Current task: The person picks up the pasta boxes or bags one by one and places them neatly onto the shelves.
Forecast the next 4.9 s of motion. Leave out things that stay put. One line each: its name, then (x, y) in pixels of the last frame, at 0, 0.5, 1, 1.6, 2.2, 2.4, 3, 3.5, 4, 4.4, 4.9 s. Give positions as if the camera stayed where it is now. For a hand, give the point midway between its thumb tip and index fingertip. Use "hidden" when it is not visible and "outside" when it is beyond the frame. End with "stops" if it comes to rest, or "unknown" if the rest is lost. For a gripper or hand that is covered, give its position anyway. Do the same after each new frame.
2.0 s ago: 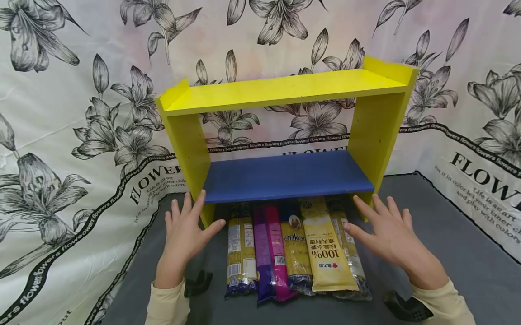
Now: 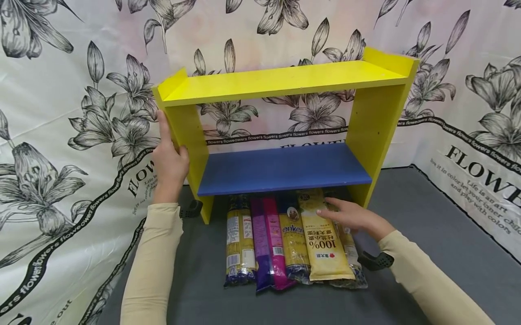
pale yellow pasta bag: (322, 235) (323, 235) (324, 234) (323, 235) (334, 250) (337, 249) (316, 205) (296, 116) (268, 74) (266, 81) (270, 85)
right hand: (324, 205) (314, 221) (315, 217) (320, 218) (325, 233) (325, 231) (305, 186) (288, 91) (278, 55) (280, 57) (274, 62)

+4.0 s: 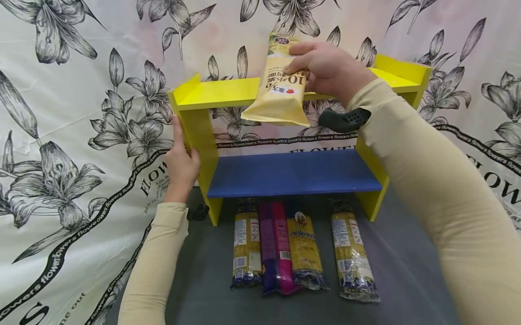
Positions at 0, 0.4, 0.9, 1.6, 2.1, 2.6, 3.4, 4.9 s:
pale yellow pasta bag: (281, 79) (278, 86) (282, 90) (253, 90) (218, 92) (209, 92) (204, 93) (200, 93)
right hand: (290, 61) (292, 63) (286, 68) (254, 97) (218, 99) (207, 98) (200, 100) (225, 100)

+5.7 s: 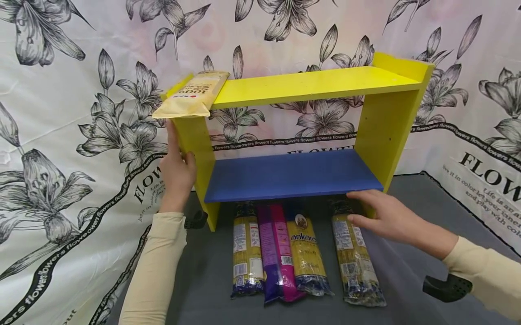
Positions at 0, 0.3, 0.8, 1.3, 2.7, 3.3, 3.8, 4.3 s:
clear spaghetti bag with blue ends: (352, 251) (352, 251) (347, 248) (350, 246) (348, 261) (339, 228) (329, 168) (303, 102)
right hand: (349, 206) (352, 233) (342, 239) (348, 238) (349, 250) (339, 214) (328, 152) (302, 86)

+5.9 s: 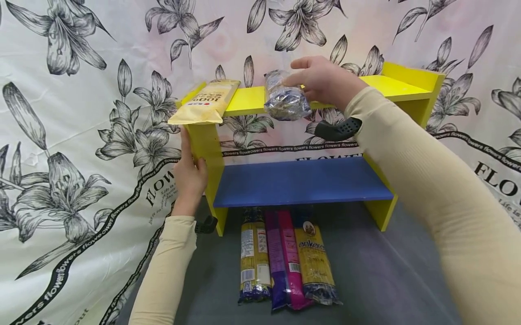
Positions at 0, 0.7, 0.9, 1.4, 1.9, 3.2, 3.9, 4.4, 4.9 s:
clear spaghetti bag with blue ends: (285, 94) (281, 95) (278, 95) (264, 95) (249, 97) stops
right hand: (291, 72) (290, 100) (285, 104) (270, 105) (254, 104) (339, 125) (356, 194) (334, 226) (311, 240)

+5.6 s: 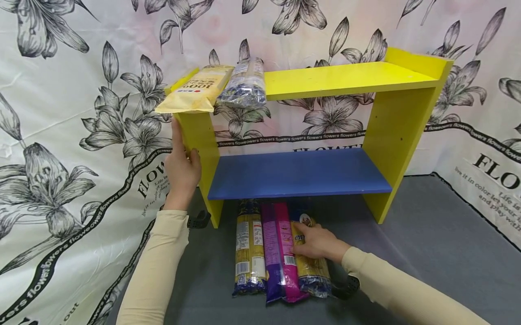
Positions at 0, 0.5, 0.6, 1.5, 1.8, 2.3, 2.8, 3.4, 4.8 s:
yellow and blue Ankara spaghetti bag: (310, 249) (313, 248) (314, 247) (321, 247) (329, 254) (339, 275) (341, 275) (362, 225) (318, 70)
right hand: (296, 235) (303, 234) (305, 234) (315, 235) (323, 242) (334, 263) (335, 265) (360, 210) (321, 53)

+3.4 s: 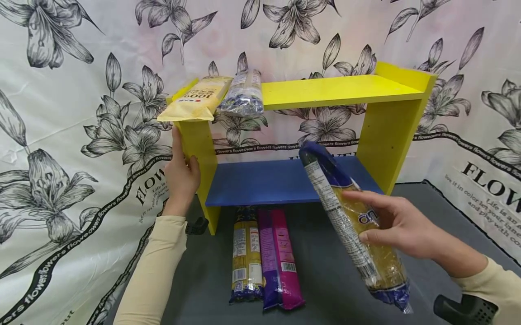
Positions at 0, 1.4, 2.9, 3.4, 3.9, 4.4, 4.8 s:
yellow and blue Ankara spaghetti bag: (355, 226) (313, 82) (289, 92) (286, 94) stops
right hand: (353, 214) (315, 65) (291, 70) (293, 99) stops

